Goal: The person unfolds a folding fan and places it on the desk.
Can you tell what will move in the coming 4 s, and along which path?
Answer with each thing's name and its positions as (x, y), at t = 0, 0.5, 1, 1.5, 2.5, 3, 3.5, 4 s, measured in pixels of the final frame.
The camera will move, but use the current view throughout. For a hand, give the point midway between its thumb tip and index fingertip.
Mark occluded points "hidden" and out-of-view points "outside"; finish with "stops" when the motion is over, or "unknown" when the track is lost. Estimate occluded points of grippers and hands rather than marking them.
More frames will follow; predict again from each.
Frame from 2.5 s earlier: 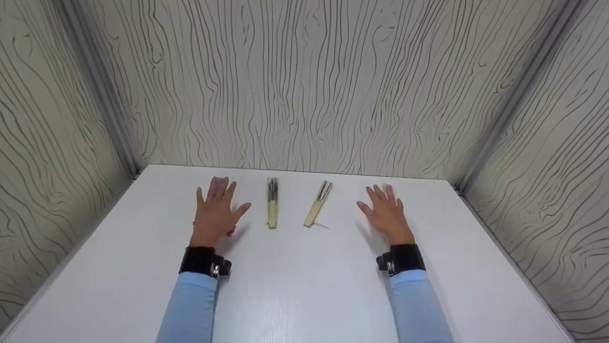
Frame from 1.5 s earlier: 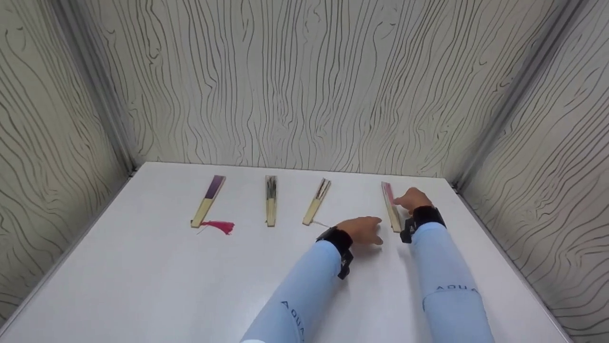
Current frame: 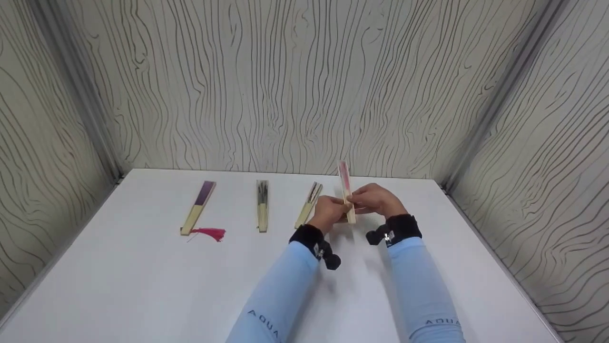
pink and white folding fan: (347, 192) (315, 194) (296, 201) (294, 200) (292, 191) (293, 184) (292, 179) (289, 168)
left hand: (356, 214) (322, 216) (303, 222) (301, 219) (294, 218) (288, 213) (285, 212) (276, 201)
right hand: (355, 208) (322, 211) (303, 220) (302, 218) (308, 215) (316, 210) (319, 207) (324, 200)

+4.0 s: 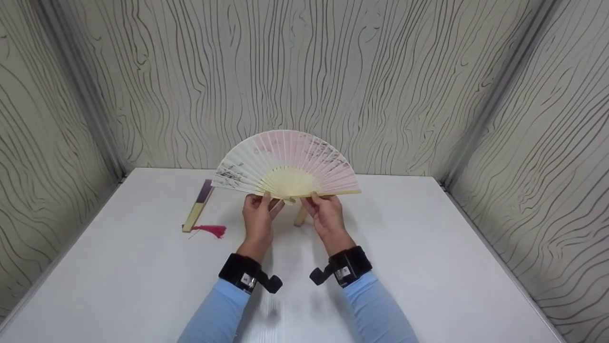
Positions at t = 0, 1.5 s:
pink and white folding fan: (288, 165) (309, 150)
left hand: (275, 198) (303, 179)
right hand: (322, 196) (348, 186)

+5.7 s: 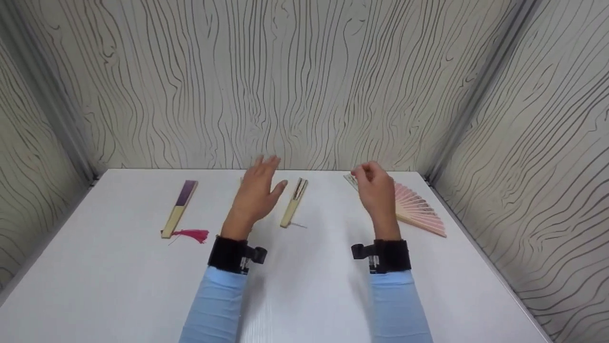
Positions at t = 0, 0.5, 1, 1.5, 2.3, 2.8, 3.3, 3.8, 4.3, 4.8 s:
white folding fan with red blossoms: (295, 202) (295, 202) (295, 202) (296, 200) (289, 203) (280, 190) (276, 189) (279, 193) stops
left hand: (290, 180) (287, 190) (297, 209) (297, 220) (295, 218) (292, 208) stops
right hand: (364, 177) (317, 188) (303, 201) (295, 217) (302, 220) (290, 219) (293, 209) stops

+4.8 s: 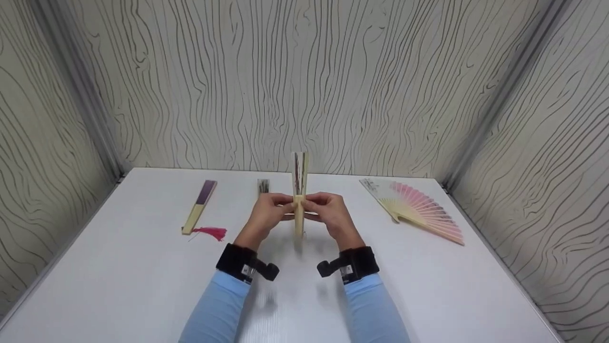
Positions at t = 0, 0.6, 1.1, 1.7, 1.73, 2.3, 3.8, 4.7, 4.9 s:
white folding fan with red blossoms: (300, 194) (299, 192) (299, 190) (301, 188) (301, 188) (302, 185) (298, 167) (300, 170) (311, 172)
left hand: (304, 210) (303, 210) (300, 208) (299, 206) (299, 206) (297, 205) (284, 195) (282, 194) (293, 190)
right hand: (308, 208) (311, 207) (315, 207) (318, 206) (318, 206) (321, 205) (331, 198) (333, 202) (339, 208)

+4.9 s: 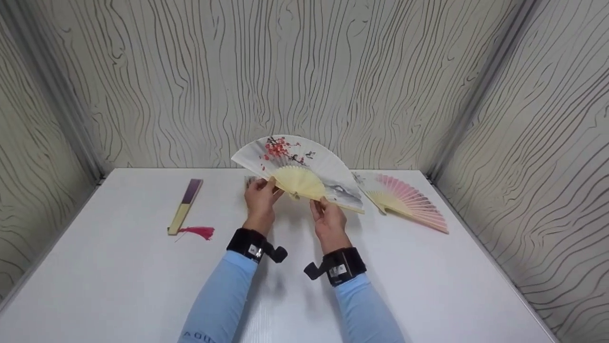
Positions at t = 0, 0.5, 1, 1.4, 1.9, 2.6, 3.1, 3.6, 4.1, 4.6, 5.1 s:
white folding fan with red blossoms: (299, 168) (322, 180) (331, 195) (334, 195) stops
left hand: (281, 186) (301, 189) (308, 204) (309, 207) (308, 205) (309, 205) (309, 207) (310, 207) (297, 181) (247, 176) (253, 196)
right hand: (328, 203) (343, 217) (349, 228) (351, 231) (352, 232) (351, 231) (354, 232) (356, 233) (369, 213) (312, 181) (266, 205)

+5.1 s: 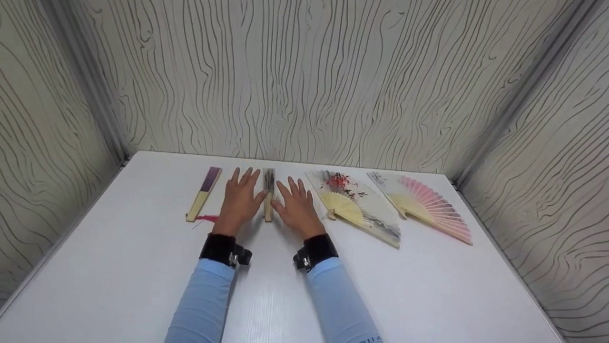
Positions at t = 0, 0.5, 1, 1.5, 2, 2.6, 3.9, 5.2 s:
white folding fan with dark ink painting: (268, 194) (268, 194) (274, 198) (267, 191) (282, 188) (295, 197) stops
left hand: (270, 189) (284, 208) (280, 203) (279, 206) (293, 208) (301, 218) (299, 209) (293, 208)
right hand: (283, 199) (280, 213) (279, 220) (280, 219) (299, 204) (303, 212) stops

